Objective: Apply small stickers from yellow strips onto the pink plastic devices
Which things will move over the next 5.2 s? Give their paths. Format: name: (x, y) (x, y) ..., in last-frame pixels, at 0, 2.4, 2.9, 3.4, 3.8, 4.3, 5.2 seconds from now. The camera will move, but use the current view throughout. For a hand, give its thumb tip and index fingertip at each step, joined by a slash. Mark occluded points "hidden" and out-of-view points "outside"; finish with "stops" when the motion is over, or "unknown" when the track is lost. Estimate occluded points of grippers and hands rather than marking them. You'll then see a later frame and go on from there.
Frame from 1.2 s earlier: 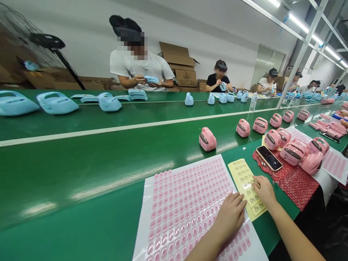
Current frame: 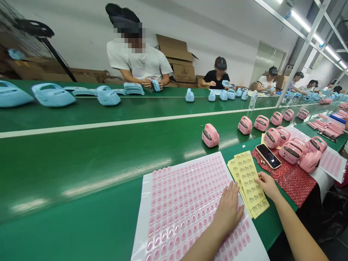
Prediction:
yellow sticker strip: (250, 178) (192, 203) stops
right hand: (255, 178)/(255, 181) (245, 194)/(244, 182) (237, 199)/(233, 187) (221, 208)/(216, 195) (218, 205)/(212, 194) (217, 200)/(212, 192) (214, 171)/(212, 163)

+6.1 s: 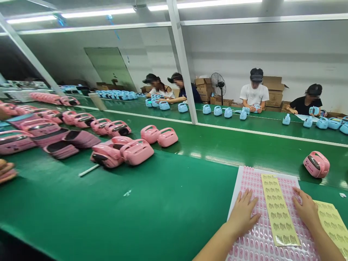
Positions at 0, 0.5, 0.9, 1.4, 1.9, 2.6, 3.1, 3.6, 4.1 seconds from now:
yellow sticker strip: (278, 209) (278, 209) (278, 209) (278, 209) (278, 209) (279, 218) (276, 220) stops
left hand: (260, 217)/(258, 196) (260, 219)/(259, 199) (259, 217)/(258, 198) (256, 212)/(256, 196) (256, 213)/(256, 197) (268, 235)/(274, 218) (269, 239)/(276, 221) unknown
right hand: (295, 197)/(292, 190) (294, 196)/(292, 189) (294, 196)/(290, 188) (291, 193)/(287, 186) (291, 193)/(286, 187) (274, 188)/(271, 183) (270, 185)/(267, 186) (272, 183)/(270, 185) (268, 186)/(268, 187)

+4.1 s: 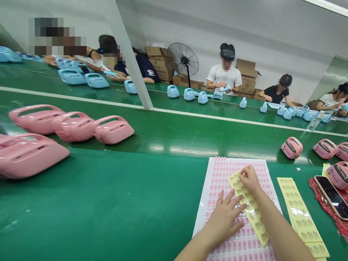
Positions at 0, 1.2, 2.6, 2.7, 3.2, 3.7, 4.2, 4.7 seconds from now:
pink plastic device with handle: (113, 130) (113, 130) (121, 134) (124, 133) (170, 145) (227, 186) (233, 235) (220, 199)
right hand: (241, 174)/(240, 176) (242, 173)/(242, 175) (245, 177)/(248, 175) (245, 176)/(248, 178) (246, 167)/(249, 169) (248, 164)/(250, 167) (249, 170)/(250, 171) (235, 184)/(238, 186)

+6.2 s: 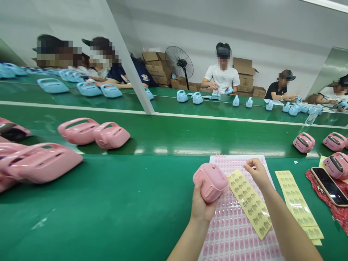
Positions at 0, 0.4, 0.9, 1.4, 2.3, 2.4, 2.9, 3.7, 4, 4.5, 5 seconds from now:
pink plastic device with handle: (210, 182) (206, 181) (202, 179) (199, 180) (201, 182) (202, 183) (208, 178) (233, 189) (234, 189) (234, 188) (237, 192)
left hand: (205, 176)/(207, 171) (194, 179)/(202, 170) (190, 179)/(199, 168) (191, 181)/(204, 169) (192, 183)/(205, 171) (191, 183)/(203, 171) (205, 177)/(206, 169) (236, 203)/(229, 175) (235, 202)/(229, 175) (236, 201)/(229, 176) (239, 212)/(228, 177)
right hand: (243, 167)/(244, 169) (238, 172)/(237, 172) (226, 156)/(224, 155) (213, 173)/(214, 177) (219, 167)/(224, 154) (225, 159)/(226, 152) (219, 153)/(218, 155) (232, 182)/(234, 184) (233, 182)/(232, 184) (233, 187)/(235, 166) (235, 173)/(233, 174)

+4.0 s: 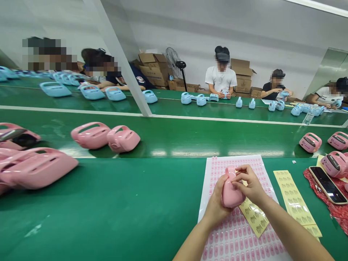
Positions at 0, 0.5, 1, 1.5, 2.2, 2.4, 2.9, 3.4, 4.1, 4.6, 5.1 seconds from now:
yellow sticker strip: (253, 213) (253, 213) (253, 213) (245, 197) (246, 198) (246, 200) (245, 203) stops
pink plastic device with handle: (233, 190) (234, 189) (238, 193) (258, 139) (268, 142) stops
pink plastic device with handle: (123, 139) (123, 139) (123, 139) (123, 139) (123, 139) (123, 139) (123, 139) (133, 141) (186, 151) (230, 178) (211, 185)
left hand: (234, 203)/(228, 176) (235, 202)/(228, 177) (238, 213)/(226, 178) (235, 200)/(231, 182) (237, 204)/(241, 192) (237, 203)/(242, 192) (214, 182)/(211, 171) (128, 141)/(124, 138) (203, 166)/(202, 168) (208, 191)/(209, 184) (205, 182)/(212, 171)
right hand: (232, 183)/(231, 185) (232, 188)/(233, 167) (234, 174)/(232, 175) (260, 142)/(260, 140) (235, 174)/(233, 176) (233, 171)/(233, 173) (229, 173)/(230, 174) (226, 178)/(227, 182) (228, 169)/(234, 157) (240, 162)/(247, 149) (238, 165)/(238, 163)

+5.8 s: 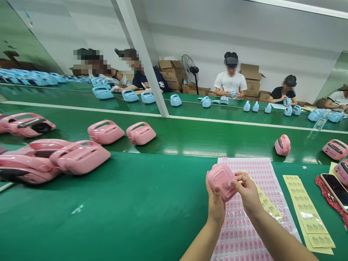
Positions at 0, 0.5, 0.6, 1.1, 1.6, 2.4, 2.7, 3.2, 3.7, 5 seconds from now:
pink plastic device with handle: (222, 182) (222, 182) (221, 182) (219, 181) (207, 177) (205, 178) (208, 179) (208, 179) (208, 180) (239, 186)
left hand: (214, 184)/(210, 170) (215, 185)/(208, 171) (215, 184)/(208, 171) (212, 175)/(215, 169) (196, 178)/(203, 167) (194, 181)/(207, 168) (197, 183)/(210, 171) (197, 184)/(211, 171) (198, 184)/(211, 172) (240, 202)/(232, 174)
right hand: (231, 180)/(231, 184) (231, 181)/(232, 185) (232, 181)/(232, 185) (247, 167)/(246, 170) (241, 177)/(237, 179) (222, 166)/(221, 168) (216, 175)/(214, 179) (216, 177)/(215, 180) (217, 175)/(220, 164) (238, 178)/(239, 180)

